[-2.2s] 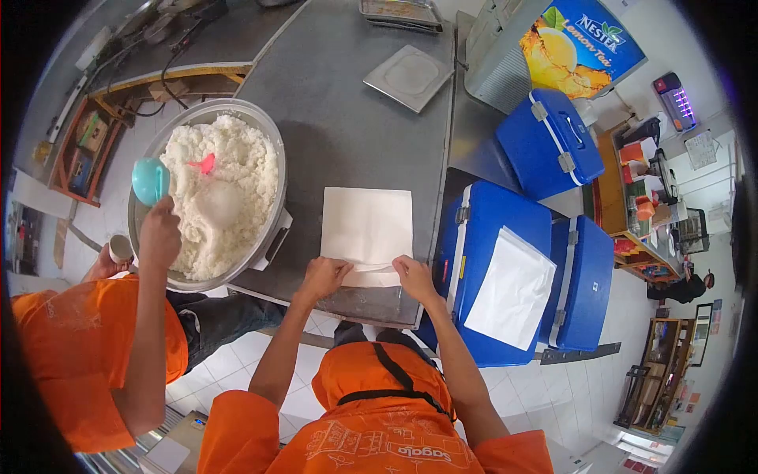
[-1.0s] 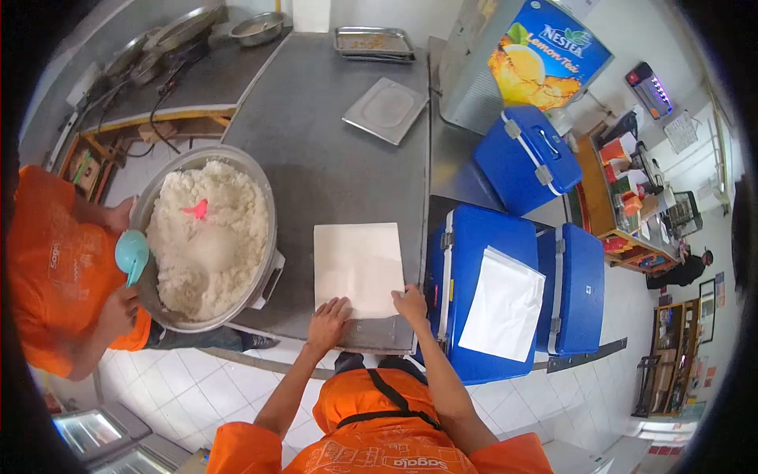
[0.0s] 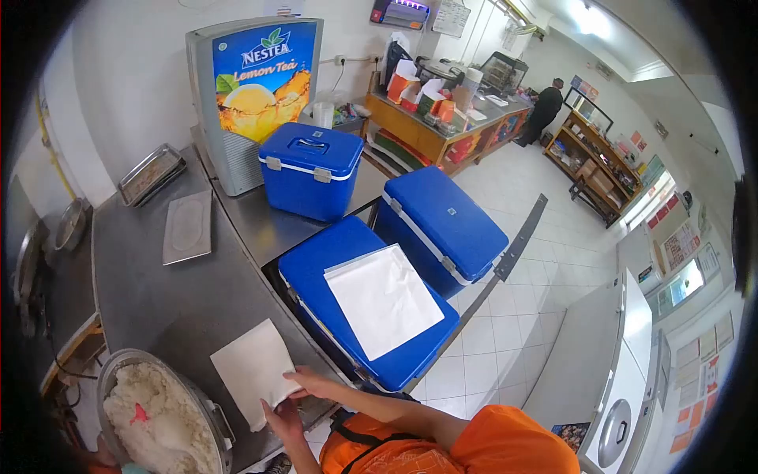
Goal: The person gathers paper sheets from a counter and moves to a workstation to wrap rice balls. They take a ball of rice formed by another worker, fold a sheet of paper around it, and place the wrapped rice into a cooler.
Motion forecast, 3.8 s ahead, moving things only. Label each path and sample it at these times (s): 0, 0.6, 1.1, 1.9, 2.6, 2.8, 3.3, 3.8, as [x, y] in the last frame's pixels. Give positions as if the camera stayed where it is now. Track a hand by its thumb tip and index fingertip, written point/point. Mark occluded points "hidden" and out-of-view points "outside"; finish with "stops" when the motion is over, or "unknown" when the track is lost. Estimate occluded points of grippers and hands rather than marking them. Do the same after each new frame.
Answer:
stack of cream wrapping papers: [257, 372] [284, 395] [304, 393] [267, 392] [276, 375] stops
stack of glossy white sheets: [383, 300] [383, 300] [383, 300] [383, 300] [383, 300] [383, 299] [361, 308] [274, 378]
clear plastic bag: hidden [257, 372] [244, 384] [222, 376] hidden hidden hidden hidden
left hand: [263, 399]/[273, 388] [264, 426]/[255, 421] [252, 409]/[243, 403] [253, 421]/[253, 421] [265, 398]/[246, 394] [301, 377]/[286, 366] [328, 342]/[324, 338] [260, 406]/[267, 394]
right hand: [283, 374]/[282, 375] [303, 375]/[286, 341] [324, 378]/[316, 372] [287, 370]/[293, 359] [396, 291]/[408, 280] [412, 288]/[424, 278] [384, 293]/[393, 288] [264, 375]/[270, 371]

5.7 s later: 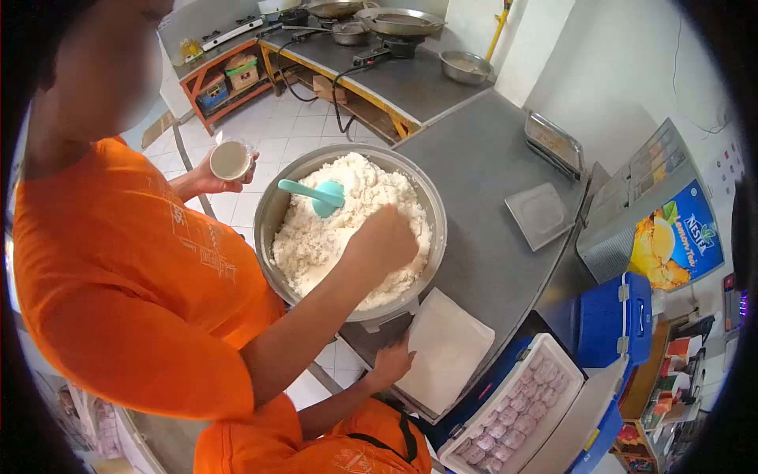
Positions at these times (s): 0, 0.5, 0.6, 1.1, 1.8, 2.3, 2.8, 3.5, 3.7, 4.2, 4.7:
large blue cooler with plain lid: [516, 409] [518, 410] [518, 410] [520, 411] [520, 411] [520, 411] [520, 411] [520, 411] [520, 411] [525, 424] [504, 408]

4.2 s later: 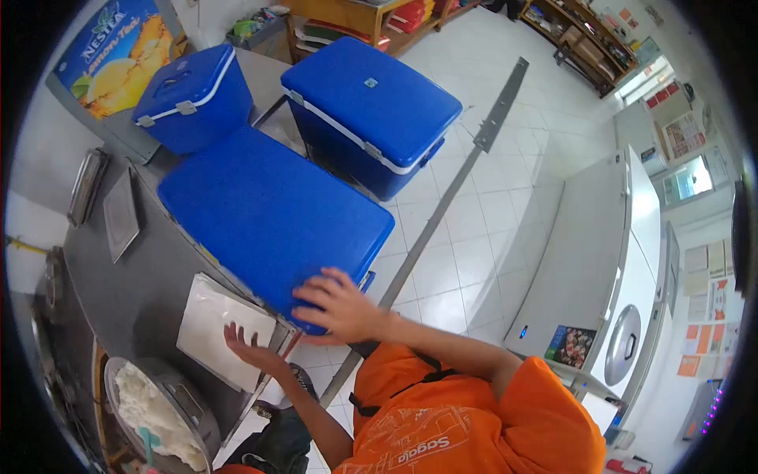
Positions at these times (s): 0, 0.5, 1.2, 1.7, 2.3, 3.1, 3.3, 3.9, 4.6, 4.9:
large blue cooler with sticker on lid: [370, 107] [370, 107] [370, 107] [368, 108] [391, 111] [439, 77] [419, 58] [177, 119] [109, 237] [98, 247]
left hand: [231, 343]/[228, 325] [249, 313]/[240, 312] [278, 196]/[260, 192] [353, 138]/[338, 132] [341, 88]/[308, 93] [319, 75]/[319, 84] [292, 70]/[292, 81] unknown
right hand: [313, 331]/[310, 306] [378, 262]/[365, 283] [415, 212]/[404, 223] [449, 131]/[436, 142] [478, 119]/[465, 132] [526, 110]/[518, 112] [498, 90]/[488, 93] [214, 131]/[239, 118] [47, 181]/[60, 193] [57, 201]/[65, 201]

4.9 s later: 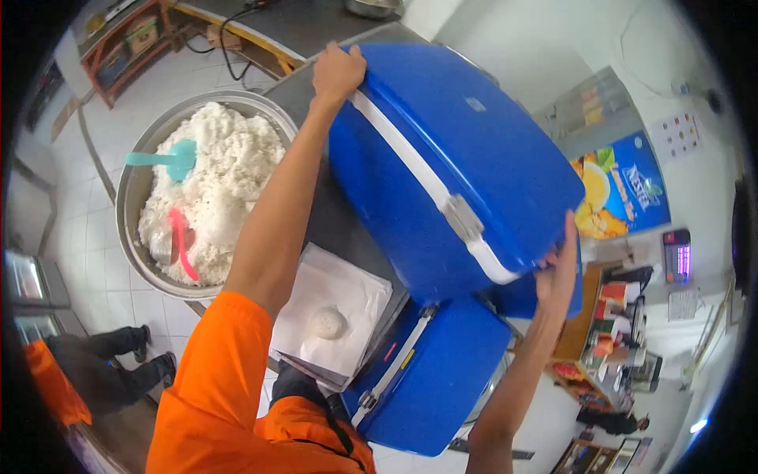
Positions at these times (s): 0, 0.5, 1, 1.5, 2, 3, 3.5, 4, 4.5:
large blue cooler with plain lid: [432, 377] [432, 377] [432, 377] [438, 370] [435, 371] [477, 420] [521, 402] [506, 398] [511, 394]
large blue cooler with sticker on lid: [450, 166] [429, 144] [425, 167] stops
left hand: [359, 48]/[339, 50] [385, 63]/[375, 49] [337, 401]/[337, 399] [372, 438]/[370, 428] [377, 445]/[369, 434] [415, 435]/[392, 424] [512, 391]/[489, 389] [522, 384]/[498, 381] [521, 383]/[501, 375]
right hand: [569, 218]/[556, 214] [520, 227]/[505, 228] [498, 305]/[498, 303] [476, 294]/[467, 290] [472, 291]/[461, 285] [530, 388]/[513, 392] [564, 397]/[551, 394] [549, 409]/[537, 406] [555, 408]/[547, 406]

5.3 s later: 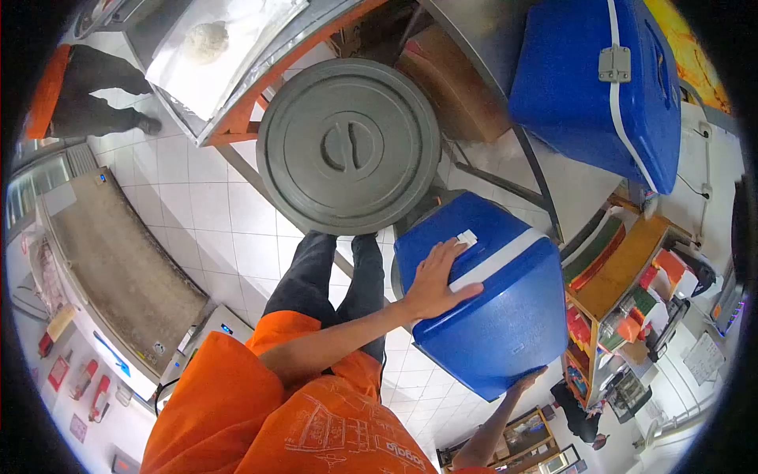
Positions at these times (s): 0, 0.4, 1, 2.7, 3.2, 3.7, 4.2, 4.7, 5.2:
large blue cooler with sticker on lid: hidden hidden hidden hidden outside [301, 232] [318, 167] [354, 152] [365, 138]
left hand: [475, 282]/[461, 244] [454, 269]/[441, 241] [132, 92]/[134, 71] unknown
right hand: [547, 368]/[537, 361] [543, 364]/[536, 365] [612, 360]/[615, 358] unknown

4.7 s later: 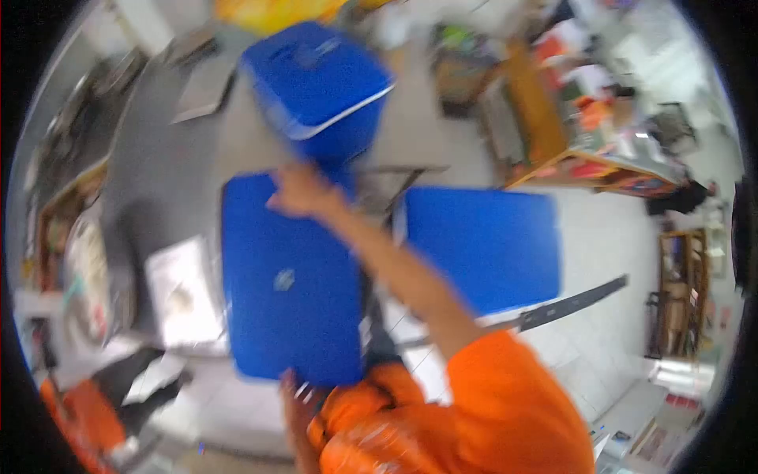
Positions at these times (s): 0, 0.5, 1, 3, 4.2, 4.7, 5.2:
large blue cooler with sticker on lid: [293, 278] [293, 269] [274, 296] [277, 275] stops
single white wrapping sheet: hidden hidden hidden [149, 327] [144, 306] [145, 308] [153, 294]
left hand: [291, 382]/[285, 374] [227, 325]/[238, 311] [228, 390]/[254, 367] outside [169, 341]/[169, 336] [164, 329]/[164, 326] [164, 301]/[164, 296]
right hand: [271, 200]/[277, 174] [321, 315]/[367, 290] [333, 332]/[350, 300] [207, 360]/[205, 352] [193, 338]/[192, 335] [193, 333]/[197, 330] [191, 295]/[197, 292]

